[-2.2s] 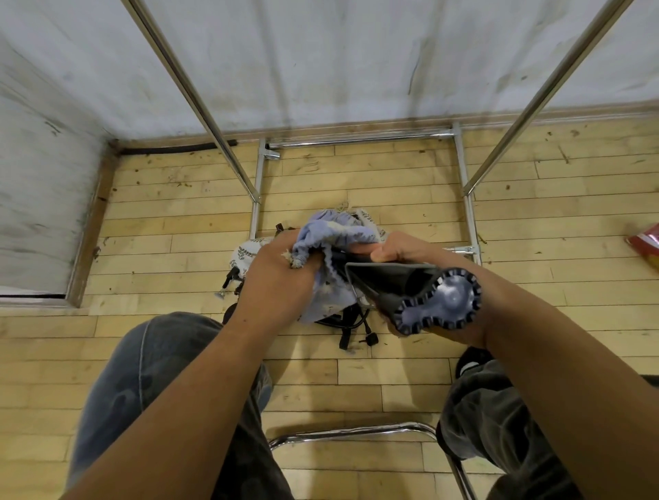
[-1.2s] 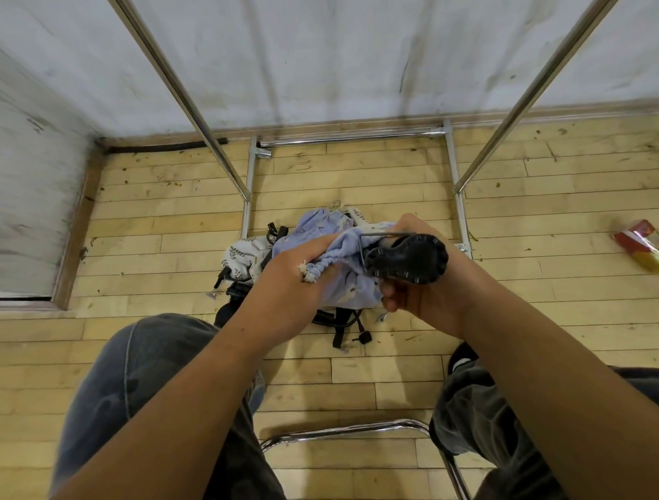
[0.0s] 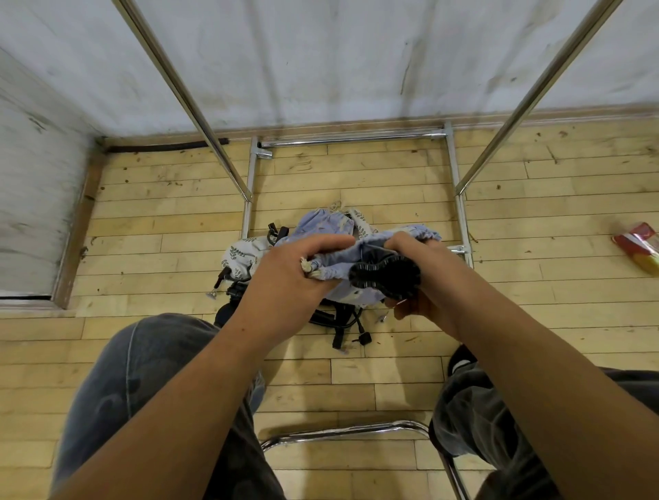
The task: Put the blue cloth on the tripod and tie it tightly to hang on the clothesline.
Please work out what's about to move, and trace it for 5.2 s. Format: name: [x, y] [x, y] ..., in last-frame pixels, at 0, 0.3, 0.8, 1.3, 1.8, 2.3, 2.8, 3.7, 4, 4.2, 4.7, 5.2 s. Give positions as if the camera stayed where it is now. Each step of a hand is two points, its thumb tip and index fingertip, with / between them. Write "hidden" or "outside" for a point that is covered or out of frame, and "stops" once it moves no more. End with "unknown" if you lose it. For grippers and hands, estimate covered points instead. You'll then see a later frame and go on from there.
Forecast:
blue floral drawstring cloth bag: [345, 268] [342, 263] [320, 281] [338, 282] [358, 285] [335, 309] [349, 317] [342, 312] [354, 287] [352, 310] [344, 310] [328, 309]
black folded tripod: [385, 272] [375, 279] [352, 246] [394, 220] [404, 218] [340, 229] [356, 234] [336, 241] [344, 253] [341, 247] [348, 263] [334, 265]
left hand: [342, 275]/[357, 238] [349, 285]/[360, 241] [323, 251]/[334, 233] [331, 248]/[342, 232] [340, 261]/[336, 230] [358, 265]/[346, 227] [364, 281]/[348, 220] [369, 290]/[346, 237] [370, 287]/[355, 236] [371, 287]/[352, 220] [357, 254]/[361, 232] [356, 261]/[356, 244]
right hand: [381, 246]/[375, 258] [371, 239]/[361, 258] [350, 272]/[334, 255] [359, 244]/[376, 242] [368, 236]/[385, 222] [363, 260]/[351, 205] [379, 215]/[374, 220] [366, 229]/[367, 252] [366, 235]/[373, 276] [367, 225]/[372, 267] [360, 249]/[402, 260] [353, 245]/[341, 276]

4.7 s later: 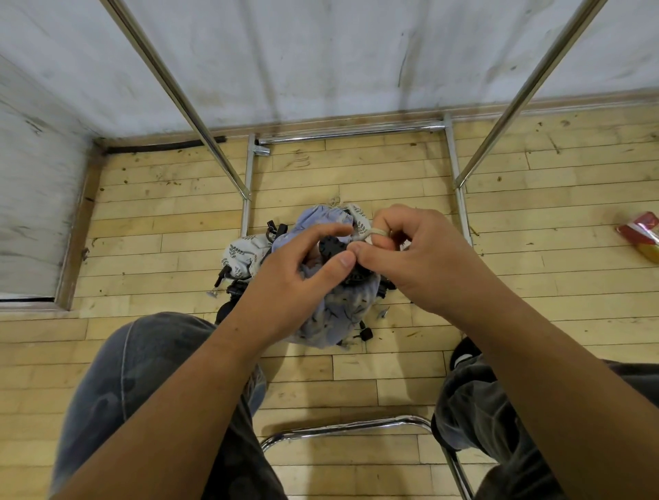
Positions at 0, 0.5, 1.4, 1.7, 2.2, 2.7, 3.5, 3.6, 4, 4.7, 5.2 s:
blue floral drawstring cloth bag: [338, 307] [323, 307] [340, 303] [345, 296] [377, 292] [343, 296] [351, 289] [350, 291] [340, 290] stops
black folded tripod: [342, 260] [327, 262] [329, 266] [337, 258] [351, 254] [332, 246] [335, 248] [336, 248] [324, 238] hidden hidden
left hand: [350, 250]/[355, 227] [351, 258]/[350, 240] [356, 266]/[358, 256] [350, 258]/[339, 232] [338, 239]/[346, 253] [322, 257]/[320, 270] [316, 233]/[320, 265] [313, 227]/[318, 265] [334, 255]/[307, 267] [349, 252]/[356, 227] [354, 260]/[359, 250]
right hand: [353, 245]/[396, 256] [346, 241]/[334, 273] [343, 230]/[333, 262] [351, 225]/[329, 236] [374, 206]/[351, 216] [364, 211]/[338, 218] [368, 211]/[343, 214] [367, 212]/[342, 215] [352, 229]/[328, 228] [336, 250]/[321, 218] [332, 252]/[321, 208]

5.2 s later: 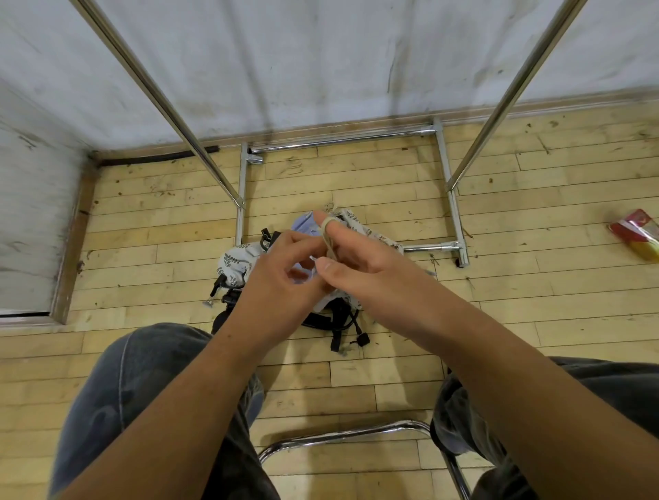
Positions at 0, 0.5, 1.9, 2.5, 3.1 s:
blue floral drawstring cloth bag: [329, 299] [334, 293] [333, 339] [333, 343] [330, 352]
black folded tripod: hidden [349, 273] hidden [324, 293] hidden
left hand: [341, 268]/[346, 258] [324, 253]/[336, 271] [361, 292]/[352, 288] [351, 295]/[356, 297] [334, 284]/[342, 285]
right hand: [318, 262]/[306, 217] [339, 259]/[347, 246] [304, 281]/[304, 299] [309, 262]/[322, 298] [308, 258]/[320, 288]

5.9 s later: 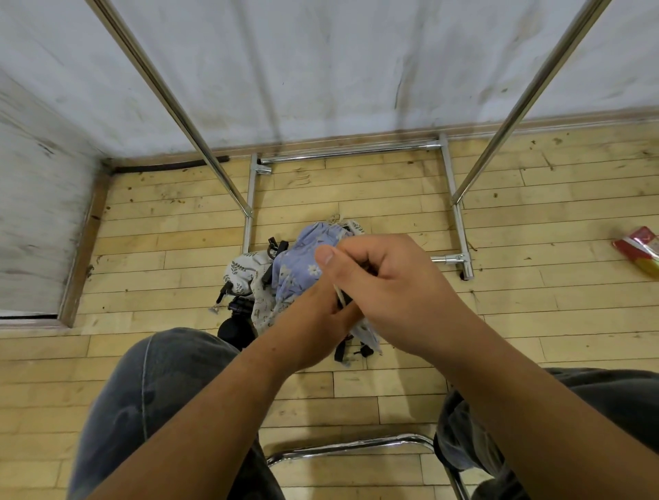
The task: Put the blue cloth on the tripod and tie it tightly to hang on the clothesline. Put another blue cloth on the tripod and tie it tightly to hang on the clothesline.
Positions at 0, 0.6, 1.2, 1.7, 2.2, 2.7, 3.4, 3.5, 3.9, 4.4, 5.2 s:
blue floral drawstring cloth bag: [366, 335] [337, 314] [331, 268] [252, 191] [161, 41] outside outside outside [173, 72] stops
black folded tripod: hidden hidden [306, 210] outside hidden hidden outside outside outside outside hidden
left hand: [350, 302]/[356, 278] [323, 280]/[333, 275] [216, 81]/[250, 103] unknown
right hand: [317, 247]/[345, 291] [297, 253]/[307, 302] [180, 61]/[235, 137] unknown

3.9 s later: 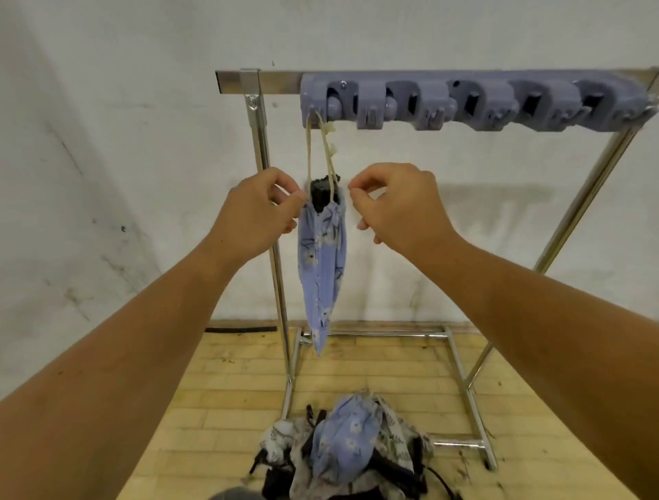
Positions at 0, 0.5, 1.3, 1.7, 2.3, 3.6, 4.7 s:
blue floral drawstring cloth bag: [345, 435] [345, 435] [345, 435] [345, 435] [354, 443] [411, 475] [406, 449]
left hand: [305, 191]/[299, 198] [343, 330]/[339, 338] [359, 435]/[353, 440] [347, 457]/[340, 457] [359, 446]/[347, 443] [391, 420]/[392, 439] [404, 426]/[415, 415]
right hand: [359, 190]/[351, 194] [392, 337]/[388, 340] [425, 431]/[422, 430] [408, 438]/[405, 441] [410, 455]/[410, 461] [421, 462]/[431, 473] [413, 421]/[410, 426]

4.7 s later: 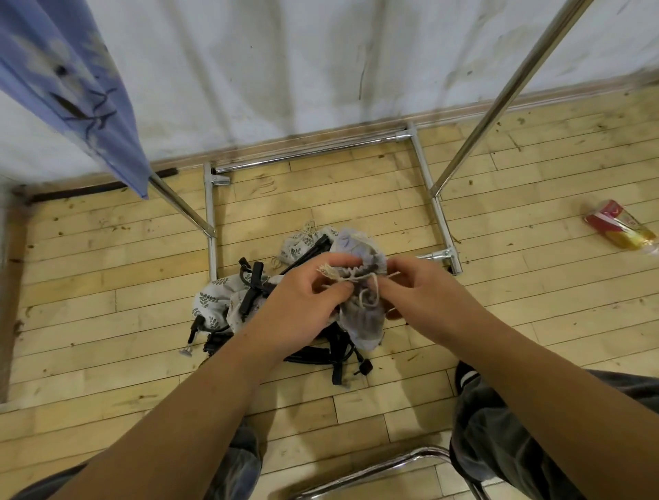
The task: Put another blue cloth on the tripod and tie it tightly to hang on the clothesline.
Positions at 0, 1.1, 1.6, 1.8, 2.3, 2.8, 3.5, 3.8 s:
blue floral drawstring cloth bag: [360, 291] [374, 273] [380, 268] [382, 273] [369, 291] [361, 292] [349, 295] [353, 300]
left hand: [352, 281]/[368, 264] [341, 250]/[324, 283] [314, 274]/[306, 300] [314, 275]/[317, 272] [347, 290]/[355, 270] [343, 317]/[340, 256] [331, 311]/[330, 247] [328, 322]/[325, 252]
right hand: [365, 272]/[362, 277] [414, 227]/[394, 265] [417, 217]/[399, 261] [399, 225]/[393, 268] [384, 267]/[397, 275] [404, 266]/[398, 263] [423, 304]/[421, 303] [406, 327]/[408, 331]

